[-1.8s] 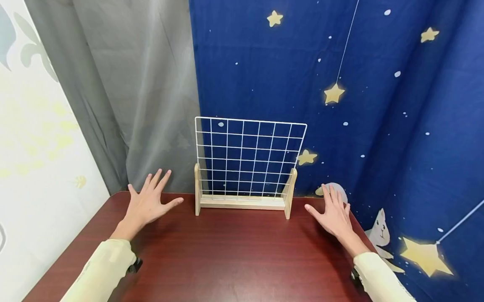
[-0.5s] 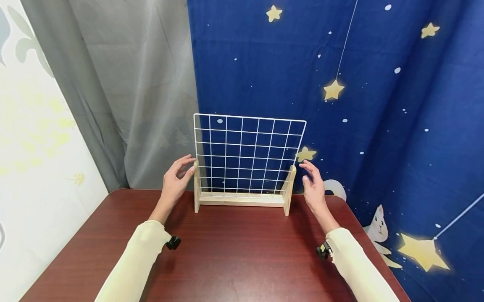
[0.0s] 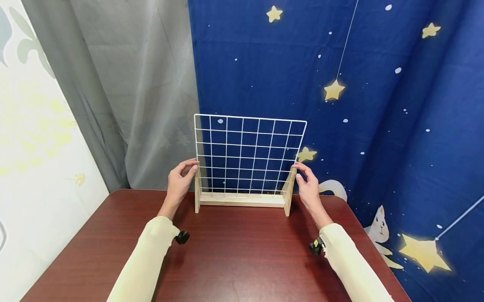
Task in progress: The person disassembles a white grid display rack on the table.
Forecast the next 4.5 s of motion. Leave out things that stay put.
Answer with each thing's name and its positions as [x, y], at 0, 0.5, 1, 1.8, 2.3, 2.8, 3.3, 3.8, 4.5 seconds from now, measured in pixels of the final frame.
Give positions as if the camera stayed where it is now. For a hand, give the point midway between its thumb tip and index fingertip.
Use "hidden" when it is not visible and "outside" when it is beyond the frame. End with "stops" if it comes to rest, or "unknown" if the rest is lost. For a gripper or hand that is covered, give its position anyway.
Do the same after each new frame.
white wire grid panel: [247, 158] [248, 158] [247, 158] [246, 159] [242, 163] [241, 165] stops
wooden rack base: [242, 200] [242, 200] [242, 200] [240, 202] [238, 206] [237, 209] stops
left hand: [193, 164] [192, 165] [192, 165] [190, 166] [186, 172] [182, 176] stops
right hand: [292, 171] [290, 171] [290, 170] [289, 172] [288, 174] [286, 175] [286, 175] [266, 170] [229, 171]

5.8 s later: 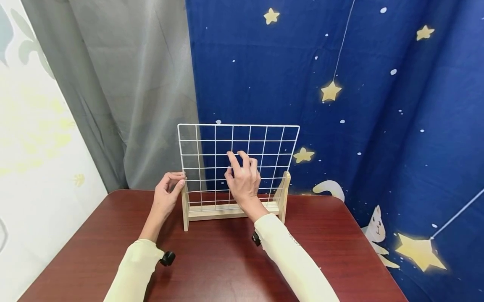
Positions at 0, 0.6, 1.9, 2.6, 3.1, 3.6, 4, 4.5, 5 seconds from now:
white wire grid panel: [238, 167] [238, 167] [238, 152] [239, 141] [239, 140] [241, 133] [240, 131] [244, 122] [253, 120]
right hand: [225, 159] [225, 158] [225, 142] [226, 130] [225, 128] [226, 121] [225, 118] [229, 111] [235, 107]

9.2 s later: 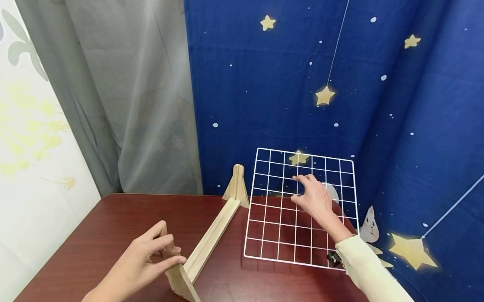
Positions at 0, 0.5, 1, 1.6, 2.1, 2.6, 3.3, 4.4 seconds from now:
white wire grid panel: [302, 206] [298, 209] [293, 218] [284, 229] [279, 235] [275, 237] [270, 236] [268, 238]
wooden rack base: [214, 234] [209, 234] [206, 234] [206, 233] [205, 231] [203, 226] stops
left hand: [171, 263] [176, 267] [183, 271] [185, 271] [191, 268] [191, 259] [188, 257] [192, 255]
right hand: [290, 188] [286, 192] [278, 201] [267, 213] [263, 218] [260, 221] [256, 221] [253, 223]

